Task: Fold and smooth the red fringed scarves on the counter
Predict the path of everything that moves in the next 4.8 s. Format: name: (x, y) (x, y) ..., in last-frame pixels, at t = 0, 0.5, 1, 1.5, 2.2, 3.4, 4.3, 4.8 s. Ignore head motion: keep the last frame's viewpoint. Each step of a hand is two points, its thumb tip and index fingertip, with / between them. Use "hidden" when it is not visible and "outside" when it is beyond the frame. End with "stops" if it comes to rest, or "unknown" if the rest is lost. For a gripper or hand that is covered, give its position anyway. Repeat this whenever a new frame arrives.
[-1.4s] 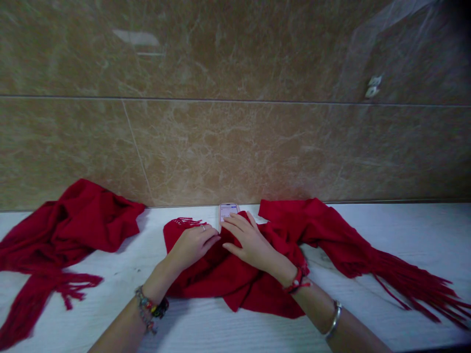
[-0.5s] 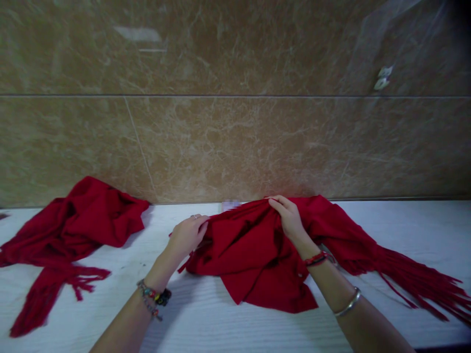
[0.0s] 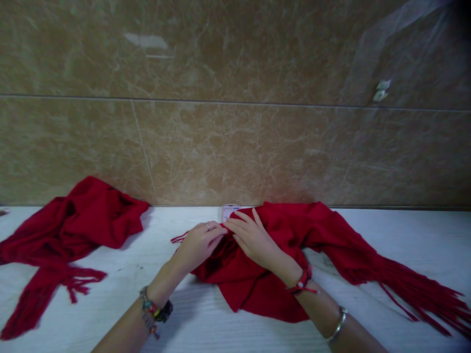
red fringed scarf: (249, 270) (247, 265) (250, 272) (248, 264) (252, 264) (245, 261) (257, 269) (253, 255)
left hand: (222, 234)/(228, 234) (207, 228)/(215, 225) (210, 233)/(222, 228) (222, 234)/(223, 231) (222, 234)/(220, 218) (216, 226)/(204, 210) (224, 233)/(227, 234) (214, 224)/(215, 226)
right hand: (236, 236)/(223, 226) (256, 215)/(253, 220) (231, 243)/(227, 232) (256, 212)/(254, 218) (262, 209)/(262, 209) (224, 206)/(227, 210) (236, 230)/(232, 232) (265, 189)/(260, 190)

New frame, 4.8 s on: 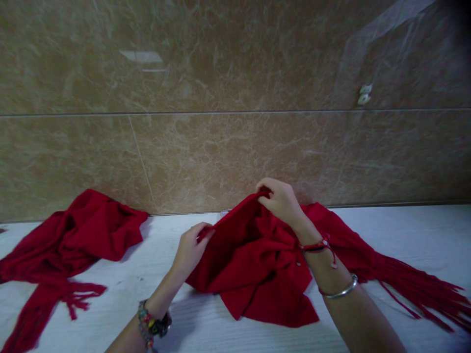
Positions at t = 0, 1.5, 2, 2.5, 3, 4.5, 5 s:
red fringed scarf: (252, 260) (269, 231) (257, 247) (264, 244) (245, 235) (253, 239) (273, 241)
left hand: (213, 231)/(214, 233) (220, 170)/(219, 171) (241, 188)/(240, 195) (217, 198)/(224, 200) (195, 195)/(198, 193) (235, 186)/(230, 197) (225, 196)/(223, 202)
right hand: (260, 194)/(255, 195) (316, 172)/(312, 170) (243, 213)/(236, 196) (270, 178)/(270, 183) (314, 167)/(312, 170) (239, 231)/(230, 202) (289, 170)/(285, 175)

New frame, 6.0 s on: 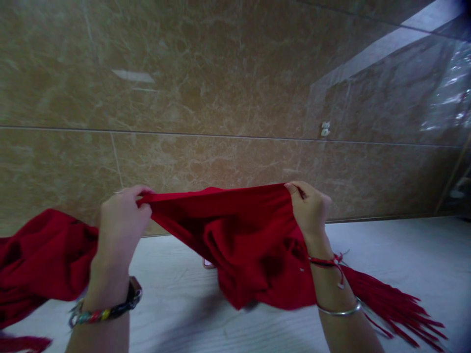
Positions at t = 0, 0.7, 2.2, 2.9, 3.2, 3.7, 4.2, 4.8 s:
red fringed scarf: (250, 243) (222, 292) (227, 287) (224, 280) (229, 290) (230, 280) (235, 278) (246, 283)
right hand: (288, 183)/(284, 187) (223, 237)/(217, 220) (234, 236)/(229, 218) (261, 215)/(260, 217) (242, 232)/(237, 217) (247, 205)/(247, 207) (255, 198)/(260, 202) (264, 205)/(263, 195)

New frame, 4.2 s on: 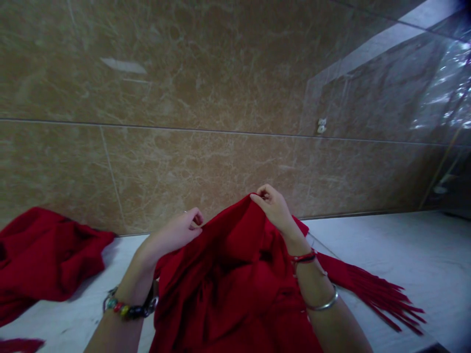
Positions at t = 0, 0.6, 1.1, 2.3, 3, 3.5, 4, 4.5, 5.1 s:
red fringed scarf: (232, 275) (244, 280) (242, 280) (206, 265) (204, 269) (213, 267) (204, 261) (219, 270) (205, 274)
left hand: (204, 230)/(207, 225) (211, 208)/(211, 211) (207, 226)/(211, 228) (187, 211)/(187, 201) (182, 210)/(183, 203) (202, 216)/(207, 214) (146, 198)/(149, 197) (226, 227)/(224, 225) (188, 228)/(188, 210)
right hand: (252, 195)/(257, 199) (261, 202)/(260, 192) (253, 197)/(253, 200) (226, 223)/(218, 210) (232, 219)/(220, 212) (233, 209)/(233, 211) (242, 235)/(244, 237) (234, 222)/(234, 223) (235, 224)/(232, 226)

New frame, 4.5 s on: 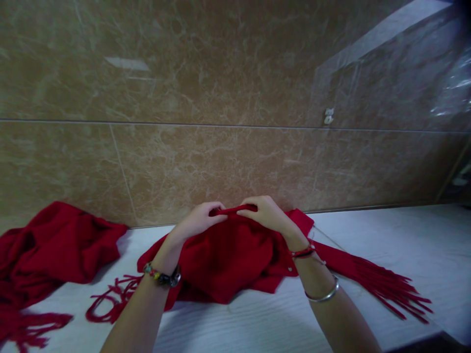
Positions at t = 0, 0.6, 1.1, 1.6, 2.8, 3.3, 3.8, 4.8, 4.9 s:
red fringed scarf: (224, 257) (211, 260) (210, 248) (209, 257) (195, 233) (194, 236) (172, 257) (194, 261) (195, 266)
left hand: (230, 217)/(229, 216) (194, 219)/(194, 202) (168, 183)/(172, 186) (201, 212)/(196, 199) (113, 181)/(118, 182) (81, 183)/(79, 192) (59, 230)/(46, 233) (151, 224)/(149, 223) (148, 243)/(148, 239)
right hand: (238, 212)/(238, 214) (239, 215)/(237, 217) (245, 216)/(247, 214) (248, 203)/(240, 208) (286, 200)/(273, 194) (296, 198)/(288, 197) (298, 196)/(289, 196) (290, 224)/(287, 224) (289, 222)/(286, 222)

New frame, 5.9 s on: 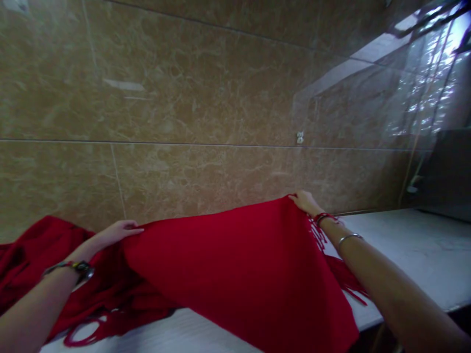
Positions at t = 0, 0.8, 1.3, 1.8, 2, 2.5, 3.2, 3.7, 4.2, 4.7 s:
red fringed scarf: (221, 270) (212, 272) (188, 277) (185, 277) (194, 272) (197, 259) (205, 263) (203, 266) (205, 268) (205, 275)
left hand: (148, 227)/(138, 228) (178, 259)/(180, 244) (118, 302)/(136, 300) (127, 269)/(133, 272) (177, 297)/(182, 289) (199, 289)/(207, 273) (197, 300)/(210, 271) (201, 303)/(208, 299) (185, 295)/(198, 300) (195, 312)/(198, 320)
right hand: (290, 197)/(291, 200) (243, 246)/(240, 234) (230, 288)/(223, 273) (231, 288)/(224, 272) (235, 299)/(226, 282) (231, 288)/(224, 287) (232, 277)/(225, 274) (240, 273)/(233, 273) (242, 268)/(237, 271) (234, 289)/(228, 264)

